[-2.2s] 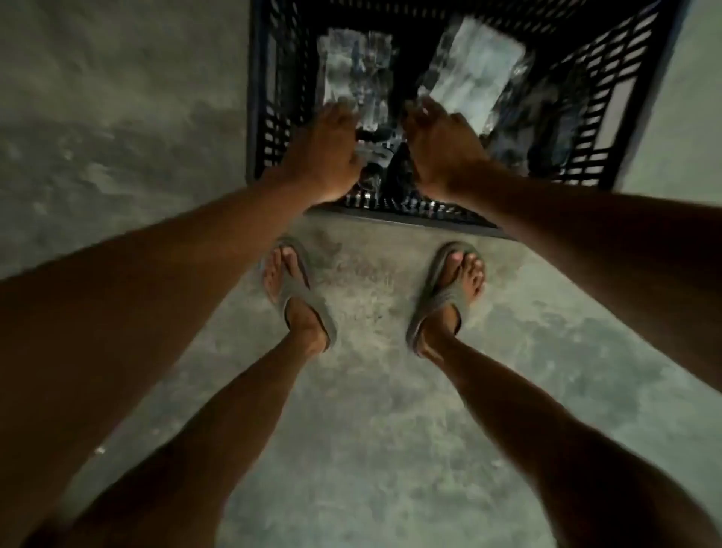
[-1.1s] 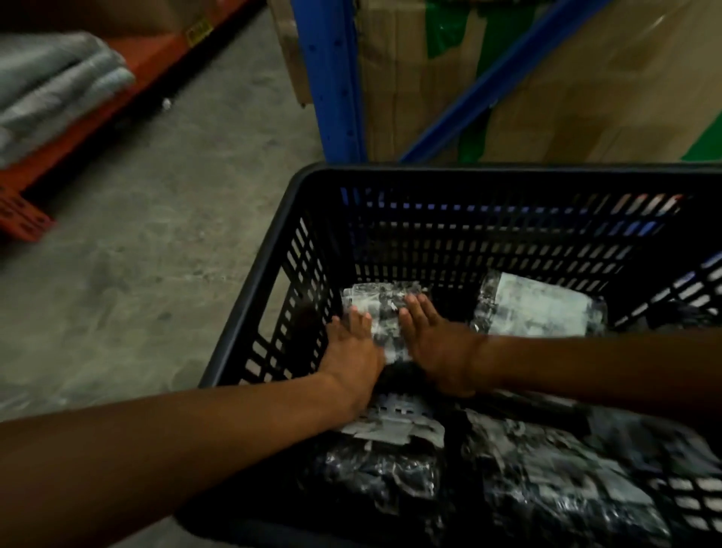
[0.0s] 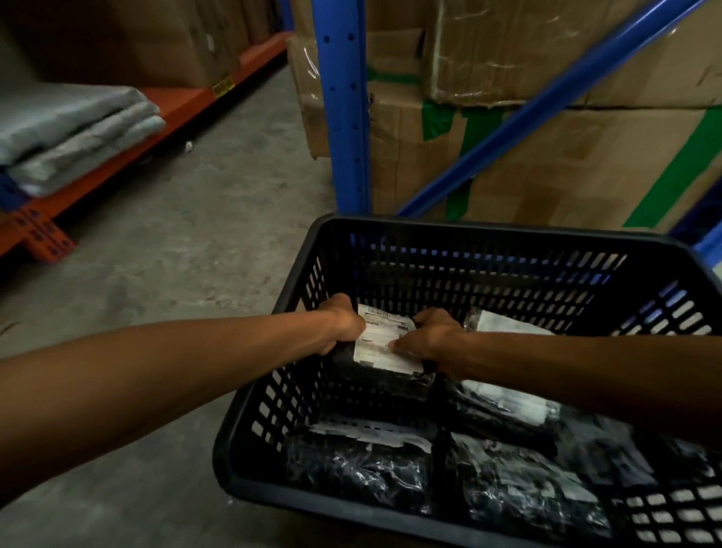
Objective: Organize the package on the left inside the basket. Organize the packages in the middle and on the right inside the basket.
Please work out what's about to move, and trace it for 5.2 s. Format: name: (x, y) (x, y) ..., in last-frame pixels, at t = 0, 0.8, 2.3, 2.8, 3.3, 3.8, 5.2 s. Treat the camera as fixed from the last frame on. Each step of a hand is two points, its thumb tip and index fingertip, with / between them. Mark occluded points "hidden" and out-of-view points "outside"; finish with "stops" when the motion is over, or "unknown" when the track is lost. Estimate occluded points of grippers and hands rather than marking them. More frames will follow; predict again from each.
black wrapped package with white label: (384, 345) (382, 367) hidden hidden hidden hidden hidden
black wrapped package with white label: (363, 463) (372, 462) (382, 346) (394, 383) stops
black wrapped package with white label: (508, 362) (508, 362) (508, 362) (508, 362) (514, 355) (523, 275) (389, 317)
black wrapped package with white label: hidden hidden hidden hidden hidden (538, 410) (498, 373)
left hand: (359, 325)/(349, 312) (343, 435)/(341, 426) (360, 297)/(339, 274) (435, 337)/(438, 273) (457, 390)/(478, 322) (505, 180)/(482, 214) (460, 403)/(470, 366)
right hand: (386, 346)/(413, 330) (385, 428)/(377, 423) (396, 322)/(398, 320) (460, 326)/(462, 326) (529, 393)/(531, 342) (602, 183)/(563, 212) (539, 427)/(522, 369)

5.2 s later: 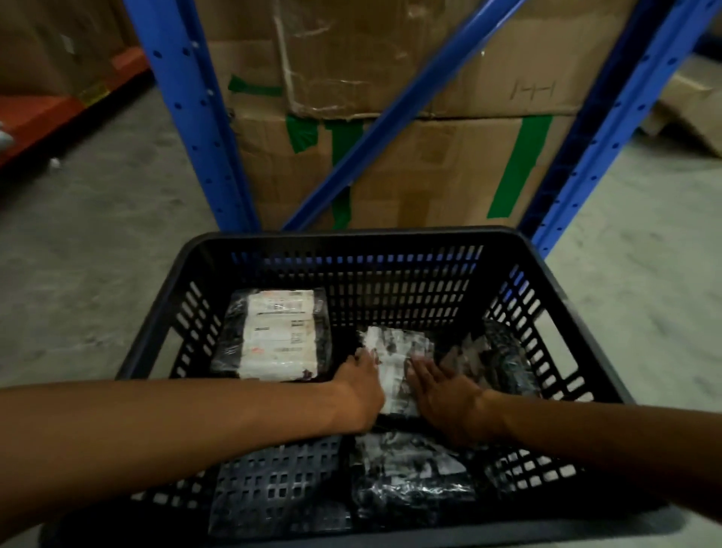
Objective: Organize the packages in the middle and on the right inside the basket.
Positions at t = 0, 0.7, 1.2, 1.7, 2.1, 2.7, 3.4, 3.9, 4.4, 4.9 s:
black wrapped package with white label: (395, 367) (409, 350) (395, 334) (399, 359) (394, 367) (402, 415) stops
black wrapped package with white label: (413, 472) (413, 472) (413, 472) (413, 472) (413, 472) (411, 474) (424, 384) (396, 347) (396, 358) (396, 358)
black wrapped package with white label: (494, 362) (494, 362) (494, 362) (494, 362) (494, 362) (494, 362) (494, 362) (494, 362) (494, 362) (521, 394)
left hand: (363, 403)/(372, 365) (385, 367)/(367, 348) (385, 305)/(386, 321) (385, 349)/(363, 337) (375, 376)/(355, 335) (348, 488)/(386, 429) (379, 365)/(363, 363) (383, 362)/(360, 314) (462, 435)/(449, 373) (474, 440)/(447, 408)
right hand: (434, 411)/(417, 359) (439, 365)/(424, 347) (404, 315)/(398, 318) (407, 354)/(411, 347) (399, 360)/(422, 332) (481, 464)/(423, 433) (463, 318)/(465, 341) (402, 341)/(428, 325) (495, 342)/(478, 322) (483, 406)/(464, 373)

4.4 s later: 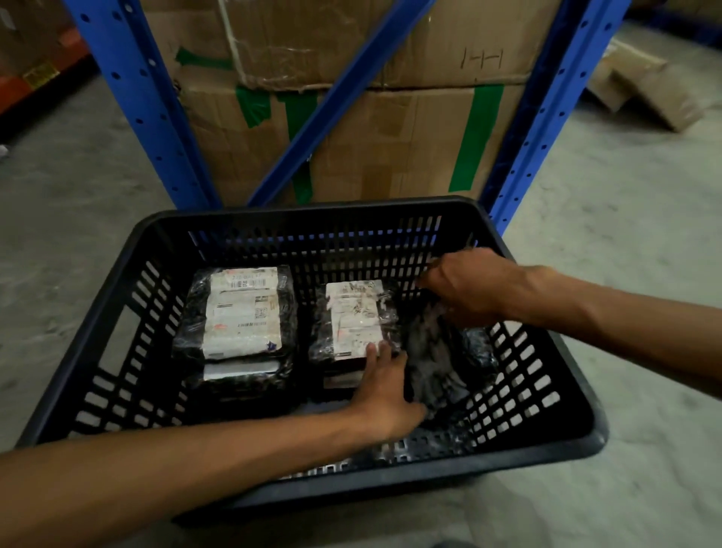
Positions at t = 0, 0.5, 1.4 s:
black wrapped package with white label: (449, 356) (451, 350) (371, 260)
left hand: (420, 394)/(409, 339) (435, 401)/(412, 374) (333, 252)/(338, 253)
right hand: (447, 305)/(434, 288) (442, 368)/(425, 339) (391, 217)/(382, 236)

